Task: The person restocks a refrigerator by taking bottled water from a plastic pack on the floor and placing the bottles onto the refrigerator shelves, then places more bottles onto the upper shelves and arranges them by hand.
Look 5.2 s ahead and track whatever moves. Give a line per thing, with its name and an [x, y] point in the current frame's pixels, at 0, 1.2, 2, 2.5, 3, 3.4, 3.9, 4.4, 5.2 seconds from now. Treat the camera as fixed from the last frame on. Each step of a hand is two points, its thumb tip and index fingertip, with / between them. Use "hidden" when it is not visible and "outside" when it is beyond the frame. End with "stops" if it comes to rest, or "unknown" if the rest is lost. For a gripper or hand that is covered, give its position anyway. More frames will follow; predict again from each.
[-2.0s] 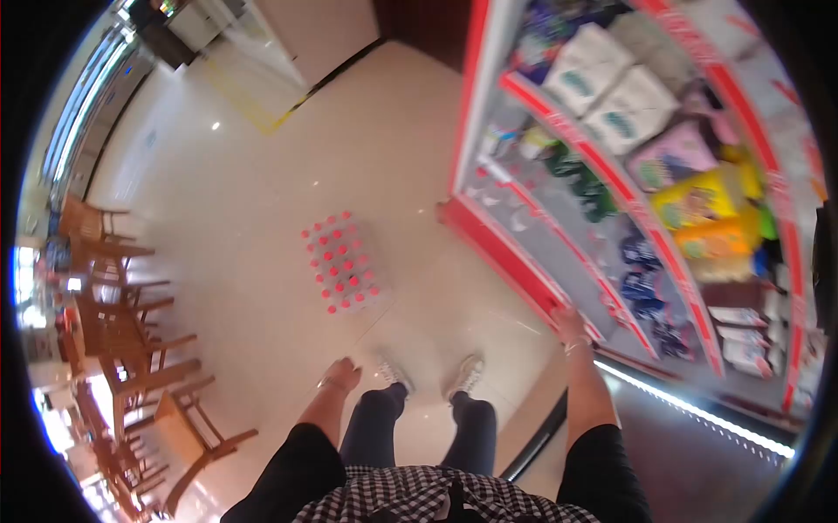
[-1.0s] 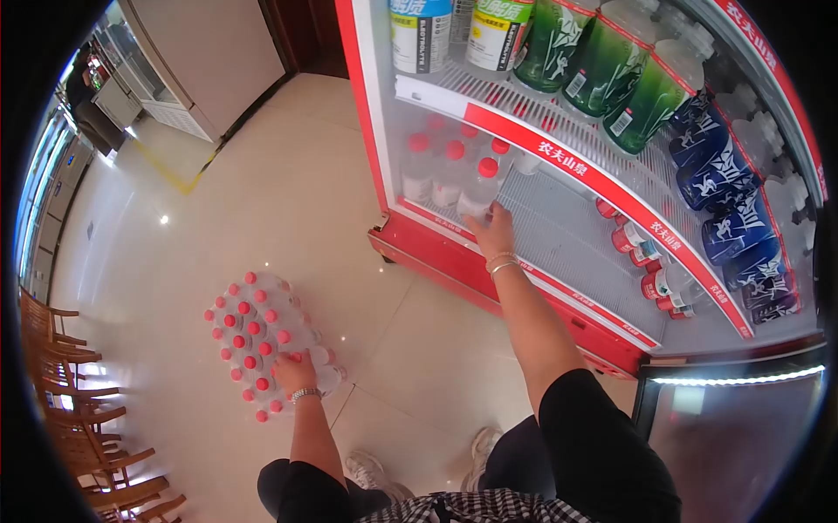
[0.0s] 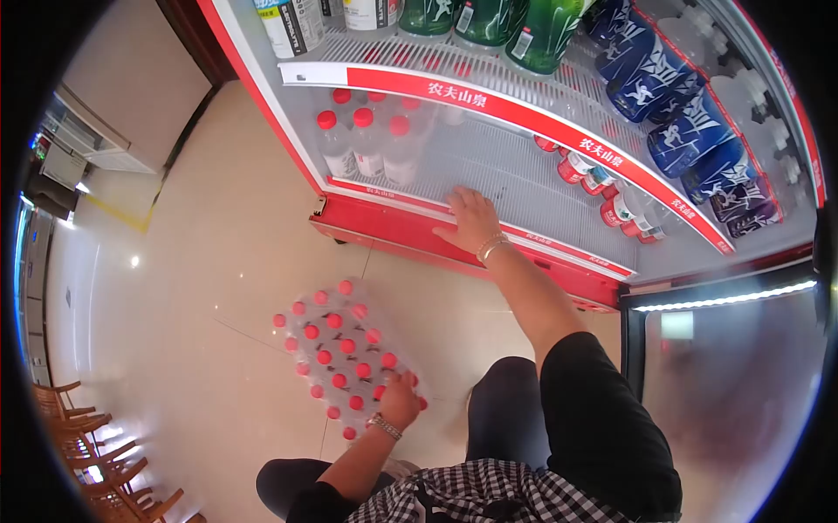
shrink-wrapped pack of water bottles: [348, 358] [380, 355] [382, 353] [374, 353] [352, 372] [352, 368] [379, 359] [372, 355] [366, 351]
red-capped water bottle: [560, 234] hidden [649, 240] [652, 240] [652, 240] [652, 240] [652, 240] hidden hidden
red-capped water bottle: hidden hidden hidden hidden hidden hidden [585, 208] [613, 222] hidden
left hand: [410, 393]/[411, 380] [324, 348]/[310, 351] stops
right hand: [443, 223]/[453, 195] [658, 225]/[676, 227] [630, 235]/[672, 259] [613, 240]/[640, 243] [562, 138]/[572, 131] [576, 147]/[585, 145] [602, 193]/[625, 185] [630, 208]/[647, 201] [594, 140]/[603, 140]

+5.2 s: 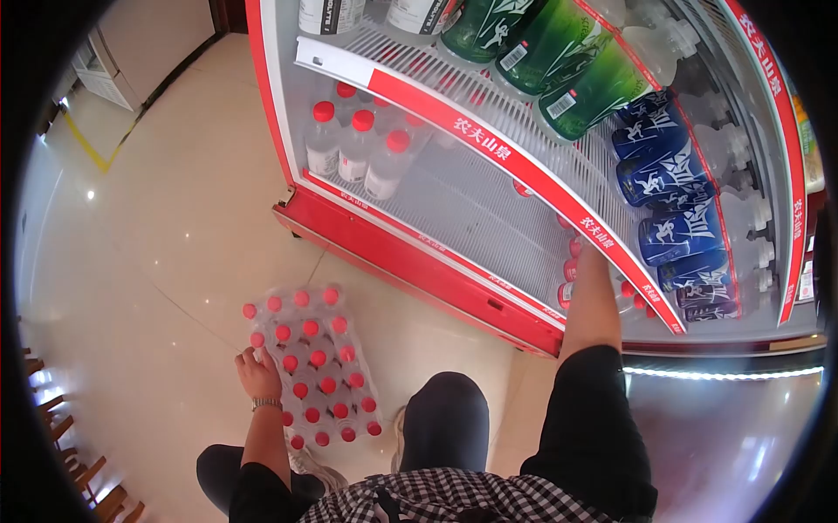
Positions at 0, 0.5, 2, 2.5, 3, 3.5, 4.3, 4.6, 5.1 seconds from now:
pair of red-capped water bottles: hidden hidden [290, 348] [292, 353] [315, 359] [529, 242] [561, 217] stops
pair of red-capped water bottles: hidden hidden hidden hidden hidden hidden hidden [313, 347] [296, 356]
right hand: [580, 202]/[588, 203] [563, 191]/[572, 191] [292, 372]/[287, 349] [294, 372]/[286, 356] [345, 382]/[340, 355] [532, 252]/[547, 235] [570, 204]/[582, 210] [368, 326]/[353, 305] [309, 370]/[304, 361]

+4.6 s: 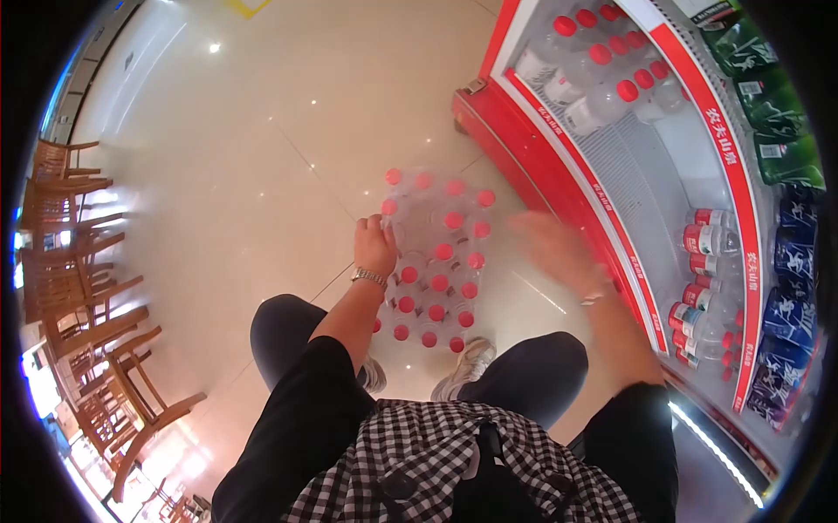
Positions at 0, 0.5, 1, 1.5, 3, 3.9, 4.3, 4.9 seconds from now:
pair of red-capped water bottles: [444, 239] [422, 241] [418, 235] [608, 281] [706, 265] stops
red-capped water bottle: hidden hidden hidden hidden [439, 282] [537, 293] [676, 295] [696, 307]
right hand: [528, 243]/[524, 216] [429, 261]/[430, 249] [412, 257]/[412, 234] [626, 298]/[641, 280] [452, 294]/[427, 275] [587, 342]/[583, 325] [696, 330]/[706, 309] [713, 333]/[729, 316]

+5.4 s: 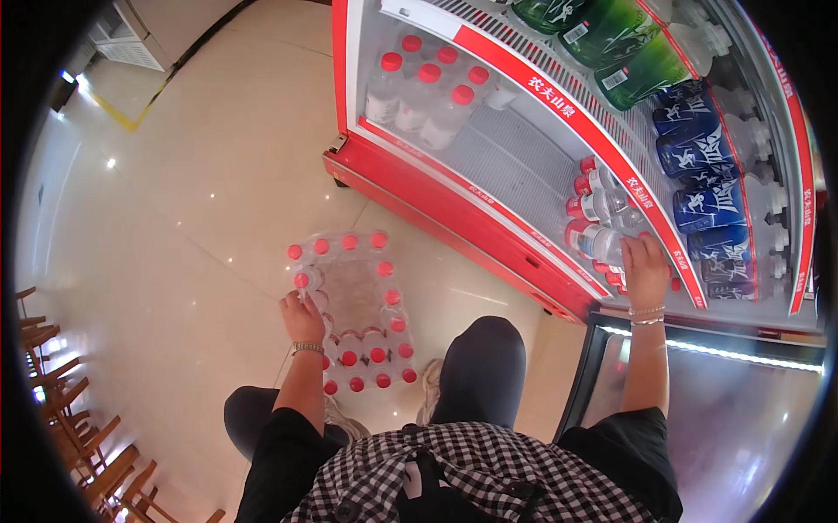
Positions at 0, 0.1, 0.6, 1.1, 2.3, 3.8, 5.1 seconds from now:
red-capped water bottle: [601, 242] [600, 244] [590, 226] [590, 228] hidden hidden hidden
pair of red-capped water bottles: hidden hidden [309, 293] [312, 294] [553, 196] [526, 134] hidden
left hand: [305, 298]/[297, 291] [305, 297]/[298, 291] [304, 297]/[299, 293] [297, 293]/[295, 286] [309, 291]/[305, 288] [318, 336]/[301, 311] [304, 320]/[292, 300]
right hand: [625, 245]/[631, 241] [622, 241]/[629, 236] [602, 213]/[621, 202] [323, 319]/[306, 293] [547, 201]/[559, 182] [506, 141]/[510, 117] [465, 211]/[463, 199]

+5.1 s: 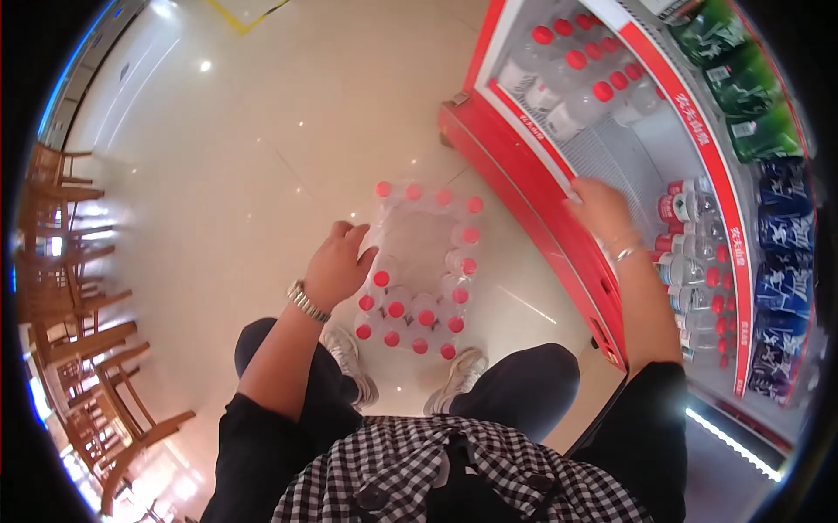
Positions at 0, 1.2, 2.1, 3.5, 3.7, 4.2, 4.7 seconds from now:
pair of red-capped water bottles: [390, 289] [390, 285] [673, 239] [664, 241] [664, 241] [664, 241] hidden
pair of red-capped water bottles: hidden hidden [456, 277] [450, 271] [449, 270] [419, 262] [569, 207]
left hand: [373, 250]/[367, 226] [368, 242]/[365, 220] [376, 241]/[373, 220] [364, 231]/[362, 214] stops
right hand: [572, 205]/[573, 193] [397, 310]/[386, 291] [701, 217]/[705, 213] [450, 289]/[450, 268] [440, 263]/[447, 256] [429, 288]/[435, 275] [617, 253]/[642, 236]

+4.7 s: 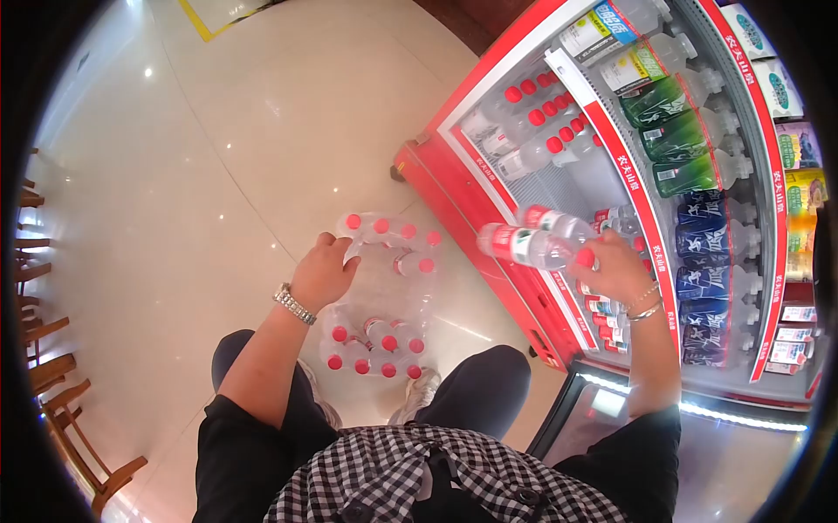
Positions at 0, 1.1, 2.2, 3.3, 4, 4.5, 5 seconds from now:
pair of red-capped water bottles: [540, 241] [591, 221] [604, 231] hidden hidden hidden hidden
red-capped water bottle: [415, 264] [415, 264] [415, 264] [415, 264] [411, 263] [407, 277] [587, 229]
left hand: [354, 261]/[348, 243] [364, 263]/[356, 246] [365, 264]/[360, 244] [361, 286]/[354, 265] [353, 271]/[347, 256] [351, 270]/[346, 252] [360, 269]/[355, 252]
right hand: [572, 272]/[587, 258] [615, 208]/[619, 209] [608, 224]/[625, 208] [578, 208]/[588, 196] [413, 279]/[414, 270] [409, 283]/[411, 278] [613, 224]/[614, 223]

